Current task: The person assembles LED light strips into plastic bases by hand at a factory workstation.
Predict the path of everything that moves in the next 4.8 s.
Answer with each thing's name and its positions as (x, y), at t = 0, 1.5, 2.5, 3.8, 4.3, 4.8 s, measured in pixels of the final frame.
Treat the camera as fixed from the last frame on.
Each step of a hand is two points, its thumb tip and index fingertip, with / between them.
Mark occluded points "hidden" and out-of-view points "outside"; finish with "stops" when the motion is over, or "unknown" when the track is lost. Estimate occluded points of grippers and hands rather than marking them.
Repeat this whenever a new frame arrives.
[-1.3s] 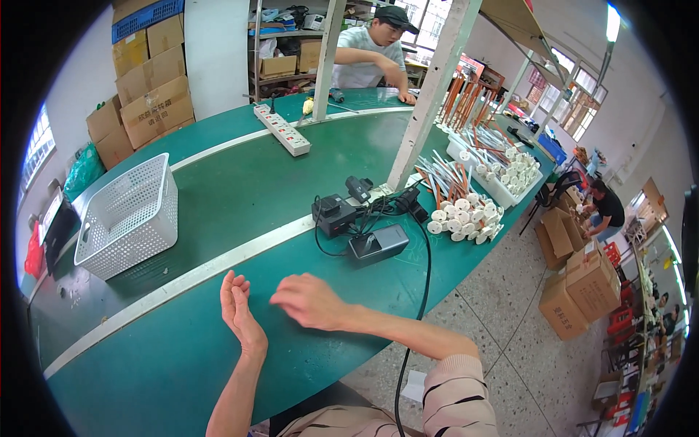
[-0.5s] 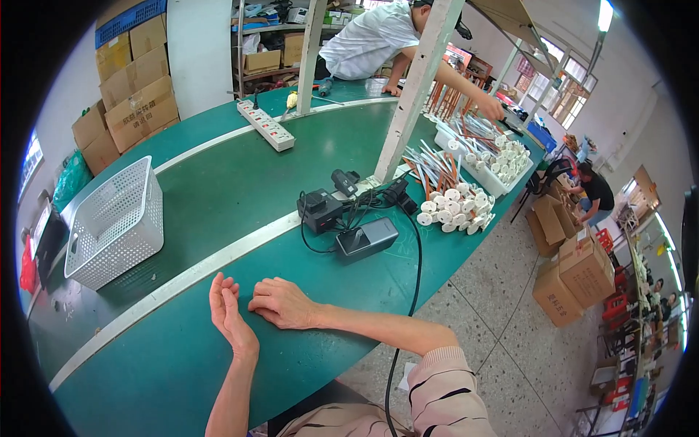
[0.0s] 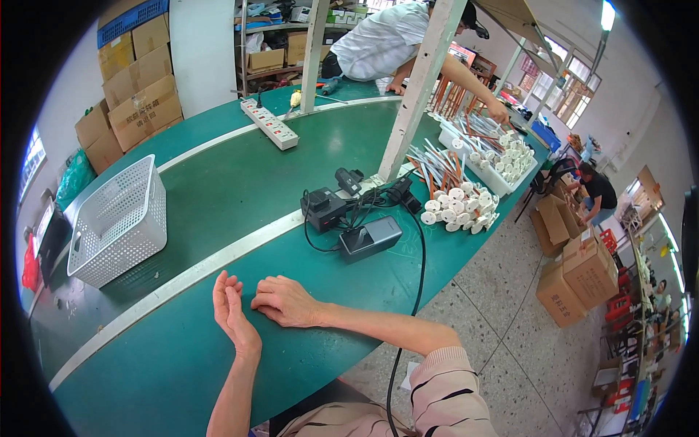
right hand: (261, 311)/(258, 308) (263, 310)/(260, 306) (262, 311)/(258, 307) (263, 171)/(258, 165) (257, 340)/(263, 337) (248, 328)/(257, 331)

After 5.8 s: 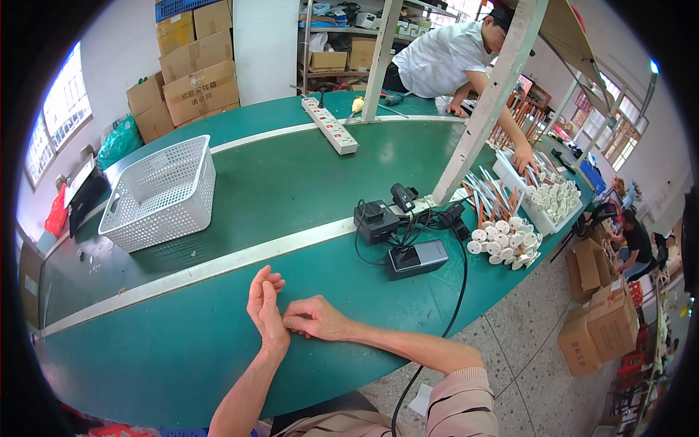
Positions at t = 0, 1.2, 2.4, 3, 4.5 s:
white perforated plastic basket: (159, 193) (159, 193) (159, 200) (133, 212) (144, 211)
left hand: (264, 281)/(270, 268) (263, 280)/(267, 268) (174, 219)/(172, 208) (154, 236)/(148, 223) (230, 336)/(222, 315)
right hand: (284, 323)/(288, 328) (285, 318)/(285, 320) (356, 319)/(347, 302) (352, 318)/(343, 302) (351, 314)/(345, 300)

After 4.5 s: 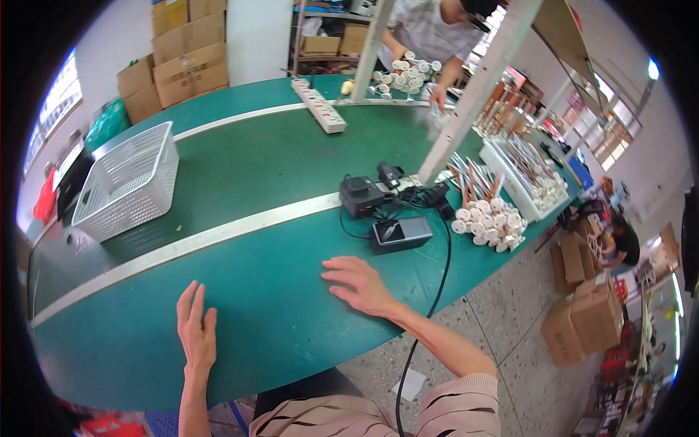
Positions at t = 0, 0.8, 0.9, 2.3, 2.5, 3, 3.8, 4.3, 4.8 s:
bundle of LED strips with white bases: hidden (143, 336) (143, 336) (137, 329) (131, 321) (136, 322) (137, 332) stops
left hand: (210, 313)/(203, 290) (226, 319)/(227, 309) (227, 319)/(227, 309) (143, 354)/(116, 323) (133, 341)/(110, 312) (133, 337)/(111, 307) (133, 332)/(112, 306) (138, 338)/(99, 314) outside
right hand: (332, 291)/(326, 276) (345, 286)/(334, 274) (344, 286)/(334, 273) (197, 336)/(166, 306) (202, 335)/(173, 314) (202, 328)/(188, 319) (207, 321)/(195, 319) unknown

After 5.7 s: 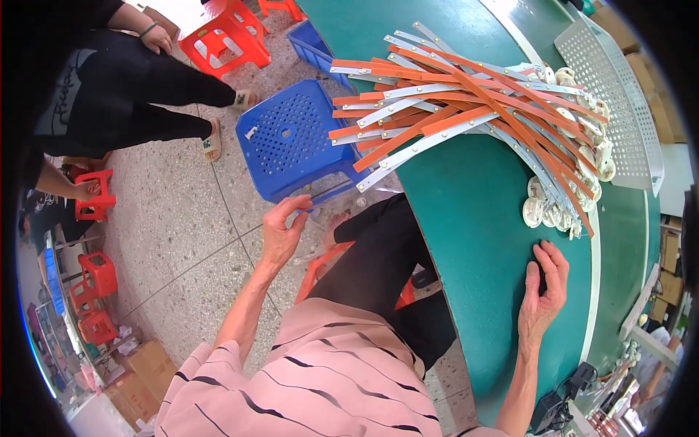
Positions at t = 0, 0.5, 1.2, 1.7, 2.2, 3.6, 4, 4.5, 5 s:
LED strip with round white base: hidden hidden hidden hidden (328, 307) (635, 292) (619, 320) (624, 307) (612, 326)
left hand: (303, 215)/(309, 198) (318, 215)/(325, 199) (319, 243)/(321, 241) (293, 212)/(297, 215) (201, 278)/(216, 284) (556, 283)/(596, 278) (547, 315)/(575, 298) (548, 305)/(567, 297) (545, 303)/(576, 293)
right hand: (533, 265)/(536, 250) (533, 264)/(536, 249) (537, 263)/(540, 249) (532, 256)/(534, 245) (490, 277)/(507, 248) (598, 307)/(595, 297) (587, 315)/(584, 307) (585, 313)/(584, 304) (577, 310)/(576, 303)

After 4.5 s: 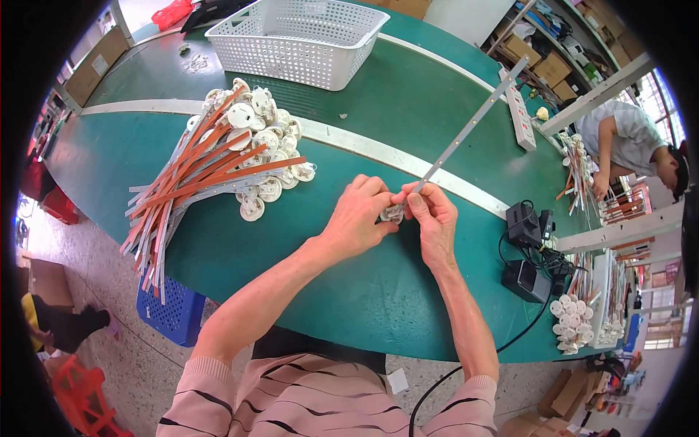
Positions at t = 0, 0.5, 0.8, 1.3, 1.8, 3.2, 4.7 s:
LED strip with round white base: (461, 137) (473, 161) (477, 159) (480, 166) (474, 152) (482, 160) (469, 153)
right hand: (413, 194)/(406, 190) (408, 200)/(402, 197) (403, 205)/(401, 200) (401, 208)/(403, 207) (399, 207)/(403, 208) (400, 207)/(401, 204) (394, 207)/(400, 210)

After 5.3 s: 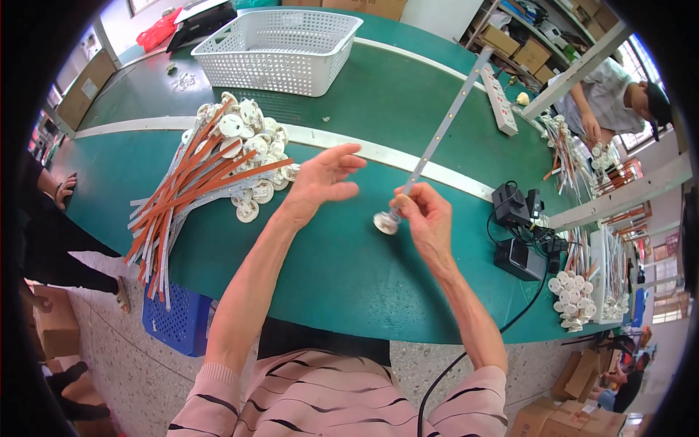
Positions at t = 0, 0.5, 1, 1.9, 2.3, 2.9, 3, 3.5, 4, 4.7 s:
LED strip with round white base: (439, 133) (439, 201) (439, 187) stops
LED strip with round white base: (224, 181) (224, 181) (224, 181) (392, 97) (465, 152) (478, 168) (484, 172) (485, 172) (479, 176) (488, 189)
left hand: (357, 190)/(358, 147) (361, 188)/(363, 162) (369, 188)/(369, 172) (366, 205)/(370, 172) (384, 229)/(391, 196) (383, 233)/(396, 211) (380, 240)/(396, 217) (380, 237)/(396, 215) (386, 225)/(393, 213) (388, 223)/(390, 217)
right hand: (399, 198)/(399, 194) (435, 233)/(442, 242) (318, 184)/(314, 166) (393, 187)/(397, 182) (396, 203)/(400, 199) (399, 216)/(397, 210) (397, 217)/(395, 209) (401, 213)/(398, 206) (397, 215)/(393, 209) (396, 220)/(391, 213)

